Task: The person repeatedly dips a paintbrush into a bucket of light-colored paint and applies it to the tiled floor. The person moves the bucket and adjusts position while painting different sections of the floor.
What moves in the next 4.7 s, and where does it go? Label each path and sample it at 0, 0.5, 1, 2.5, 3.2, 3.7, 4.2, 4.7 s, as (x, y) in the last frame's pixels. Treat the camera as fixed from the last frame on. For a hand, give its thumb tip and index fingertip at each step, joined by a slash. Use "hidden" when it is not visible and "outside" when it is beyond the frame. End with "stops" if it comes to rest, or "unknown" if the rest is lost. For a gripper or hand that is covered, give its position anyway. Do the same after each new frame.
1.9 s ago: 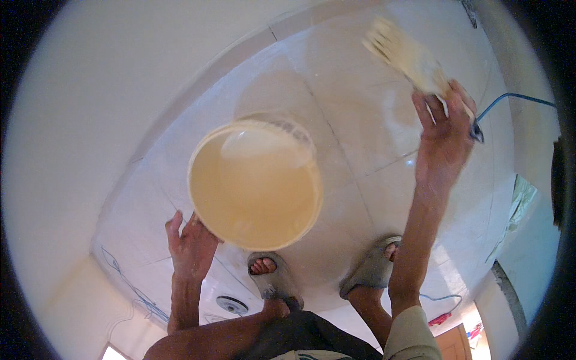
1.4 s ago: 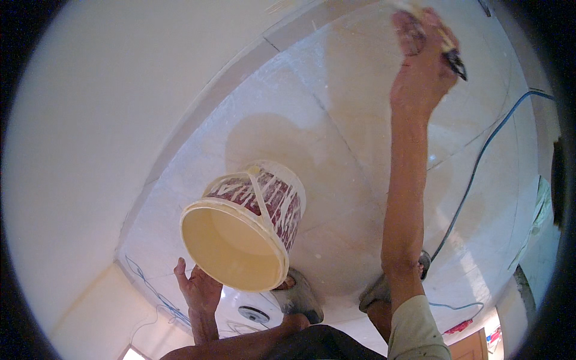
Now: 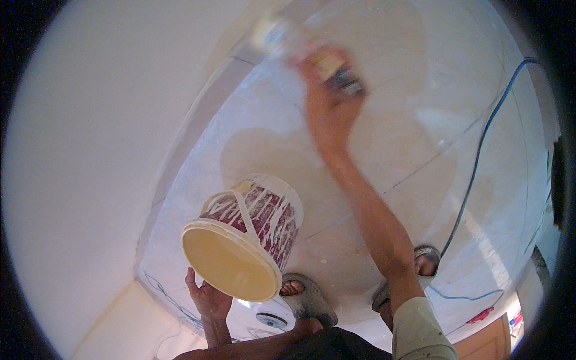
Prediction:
plastic paint bucket: (244, 235) (243, 234) hidden (244, 238) (249, 240) (252, 237) (255, 236) (255, 244)
paintbrush with black-tipped handle: (304, 52) (349, 30) (368, 15) (285, 53) outside (335, 18) (230, 141) (232, 324)
right hand: (300, 61)/(309, 54) (339, 31)/(348, 30) (360, 11)/(362, 7) (289, 65)/(285, 52) outside (334, 36)/(328, 29) (241, 156)/(229, 142) (254, 335)/(220, 332)

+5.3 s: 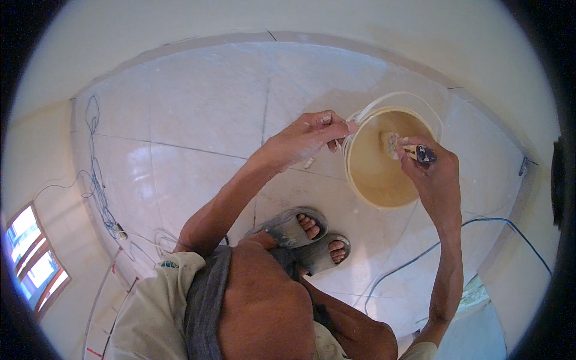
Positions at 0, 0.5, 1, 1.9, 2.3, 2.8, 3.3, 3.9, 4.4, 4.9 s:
plastic paint bucket: (389, 158) (385, 159) (384, 153) (381, 140) (389, 128) (381, 131) (402, 135) (384, 133) (348, 142) (347, 138)
paintbrush with black-tipped handle: (405, 148) (435, 174) (430, 186) (423, 202) (419, 211) (456, 169) (459, 149) (464, 146) (450, 128) (449, 121)
left hand: (350, 129)/(351, 136) (348, 134)/(347, 139) (345, 125)/(341, 130) (341, 111)/(335, 115) (354, 102)/(353, 106) (342, 104)/(340, 107) (363, 128)/(367, 118) (326, 125)/(327, 111) (304, 156)/(304, 134) (316, 125)/(312, 111)
right hand: (406, 156)/(406, 146) (446, 179)/(449, 170) (438, 191)/(438, 184) (426, 202)/(426, 199) (424, 216)/(424, 212) (462, 187)/(460, 177) (462, 165)/(462, 155) (466, 162)/(465, 153) (453, 139)/(452, 131) (447, 126)/(447, 123)

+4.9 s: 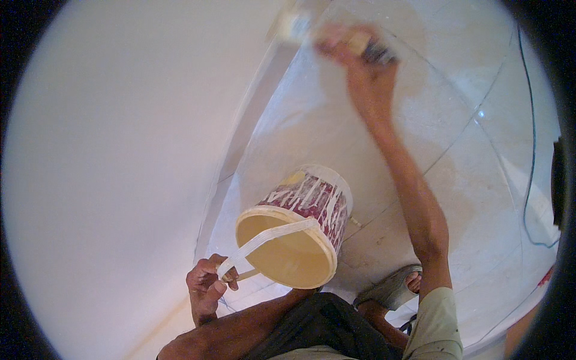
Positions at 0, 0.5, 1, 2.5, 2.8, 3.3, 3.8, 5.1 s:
plastic paint bucket: (295, 226) (298, 222) (294, 222) (294, 222) (296, 220) (295, 221) (294, 225) (293, 246)
paintbrush with black-tipped handle: (326, 37) outside (383, 10) (296, 102) outside (338, 36) (284, 114) (314, 226)
left hand: (223, 285)/(222, 271) (221, 275)/(222, 267) (219, 276)/(221, 269) (220, 261)/(222, 255) (230, 238)/(225, 228) (235, 213)/(237, 204) (243, 201)/(246, 195) (263, 218)/(278, 211)
right hand: (333, 44)/(332, 39) outside (362, 9)/(357, 8) (304, 107)/(298, 98) outside (337, 50)/(328, 37) (295, 127)/(283, 103) (317, 233)/(313, 221)

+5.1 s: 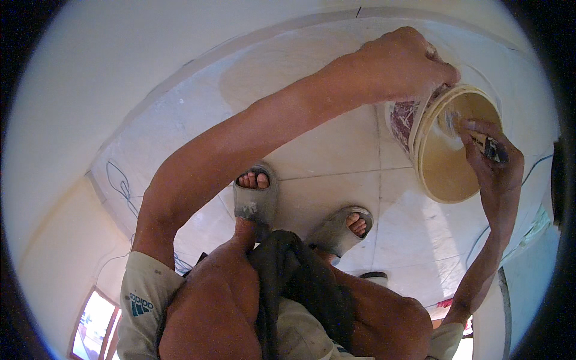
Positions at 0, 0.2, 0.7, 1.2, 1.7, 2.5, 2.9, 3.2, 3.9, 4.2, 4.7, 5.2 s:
plastic paint bucket: (446, 140) (448, 137) (453, 137) (443, 135) (459, 143) (432, 158) (299, 146) (279, 143) stops
paintbrush with black-tipped handle: (470, 133) (482, 137) (484, 190) (459, 215) (458, 221) (504, 135) (415, 60) (436, 42) (449, 36) (432, 48) (496, 77) (483, 57)
left hand: (454, 81)/(431, 84) (451, 78)/(430, 81) (445, 67)/(434, 80) (407, 65)/(403, 81) (430, 72)/(429, 91) (376, 178)/(361, 197) (180, 202)/(196, 209) (164, 199)/(179, 214) (167, 199)/(179, 210) (169, 193)/(182, 205) (174, 190)/(179, 213) (175, 189)/(183, 212)
right hand: (471, 142)/(470, 128) (485, 146)/(484, 133) (501, 209)/(501, 199) (478, 230)/(475, 221) (474, 234)/(470, 225) (511, 163)/(508, 145) (428, 72)/(422, 61) (443, 53)/(441, 46) (453, 48)/(448, 43) (434, 57)/(434, 53) (489, 67)/(490, 63) (475, 57)/(472, 50)

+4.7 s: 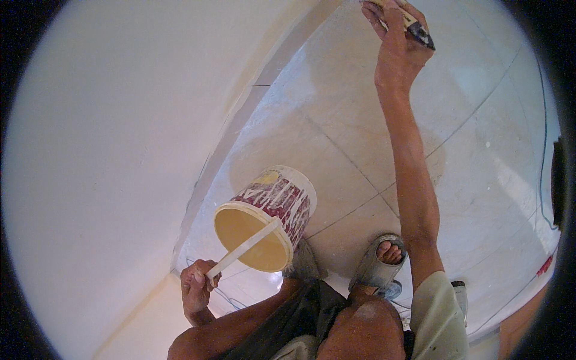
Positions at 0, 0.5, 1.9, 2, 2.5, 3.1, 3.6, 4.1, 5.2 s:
plastic paint bucket: (265, 218) (264, 219) (263, 222) (264, 220) (261, 226) (264, 240) (240, 239) (232, 262) (227, 284)
paintbrush with black-tipped handle: (394, 9) (365, 8) (387, 19) (352, 23) (348, 45) (254, 312) (247, 239) (266, 253) (320, 282)
left hand: (199, 268)/(212, 282) (196, 267)/(212, 280) (203, 251)/(201, 251) (205, 250)/(203, 249) (213, 249)/(209, 243) (221, 220)/(225, 217) (207, 216)/(219, 209) (201, 239)/(210, 225) (205, 285)/(222, 271)
right hand: (377, 9)/(376, 4) (357, 20)/(351, 15) (360, 31)/(364, 17) (340, 54)/(344, 39) (334, 67)/(332, 56) (259, 322)/(254, 313) (248, 248)/(248, 234) (264, 261)/(267, 246) (332, 299)/(334, 284)

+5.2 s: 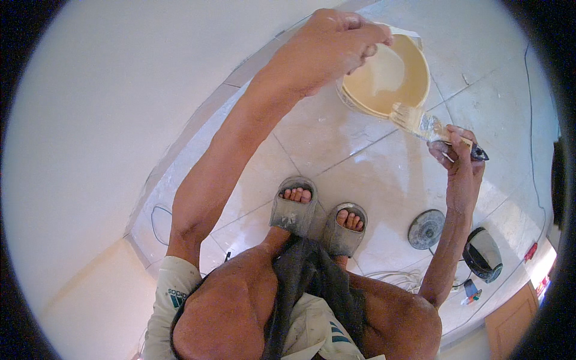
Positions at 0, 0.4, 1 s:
plastic paint bucket: (385, 74) (362, 96) (260, 156)
paintbrush with black-tipped handle: (436, 131) (457, 121) (353, 45)
left hand: (392, 35)/(386, 51) (325, 72)/(331, 85) (186, 172)/(195, 182)
right hand: (459, 135)/(450, 130) (474, 140)/(466, 126) (364, 48)/(361, 44)

